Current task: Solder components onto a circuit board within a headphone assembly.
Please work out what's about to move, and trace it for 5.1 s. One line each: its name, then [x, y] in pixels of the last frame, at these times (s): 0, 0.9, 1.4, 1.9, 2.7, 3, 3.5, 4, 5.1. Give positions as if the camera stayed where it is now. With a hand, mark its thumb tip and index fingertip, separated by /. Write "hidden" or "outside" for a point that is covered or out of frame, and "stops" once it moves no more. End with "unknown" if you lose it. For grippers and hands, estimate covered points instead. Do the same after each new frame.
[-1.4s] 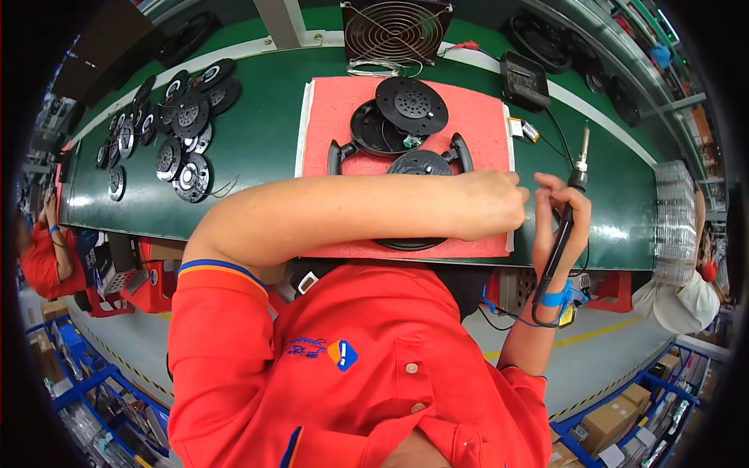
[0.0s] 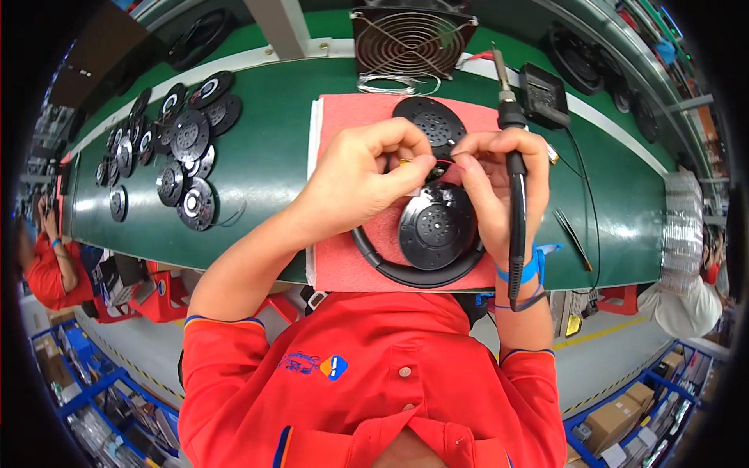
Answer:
soldering iron: [513, 135] [454, 163] [447, 159] [448, 143] [479, 145] [480, 145] [540, 153] [511, 201] [492, 189]
small silver and yellow battery: [400, 163] [379, 197] [376, 189] [360, 154] [380, 157] [380, 154] [386, 150] [393, 152] [383, 152]
left hand: [429, 163]/[423, 161] [388, 164]/[391, 164] [388, 157]/[391, 157] [384, 150]/[381, 154] [406, 157]/[406, 150] [401, 158]/[399, 151] [402, 152]/[400, 150] [406, 154]/[405, 154] [402, 153]/[398, 151]
right hand: [463, 164]/[491, 143] [423, 173]/[445, 154] [420, 179]/[444, 160] [428, 165]/[447, 142] [446, 171]/[454, 141] [451, 165]/[458, 139] [574, 205]/[536, 148] [529, 196]/[497, 198] [495, 168]/[478, 182]

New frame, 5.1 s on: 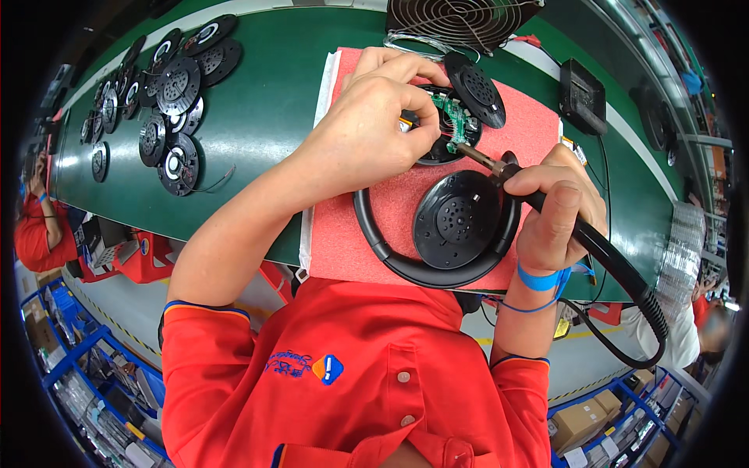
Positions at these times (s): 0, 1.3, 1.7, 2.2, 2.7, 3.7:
soldering iron: [536, 197] [534, 195] [536, 196] [559, 202] [490, 260] [665, 109]
black headphone assembly: [442, 199] [442, 199] [442, 199] [442, 199] [457, 186] [659, 81]
left hand: [427, 128]/[423, 125] [427, 130]/[423, 126] [426, 131]/[424, 126] [427, 133]/[425, 128] [430, 96]/[424, 93] [403, 106]/[405, 99]
right hand: [549, 176]/[519, 183] [545, 171]/[520, 181] [556, 176]/[519, 186] [576, 187]/[546, 186] [450, 279]/[472, 275] [647, 98]/[667, 100]

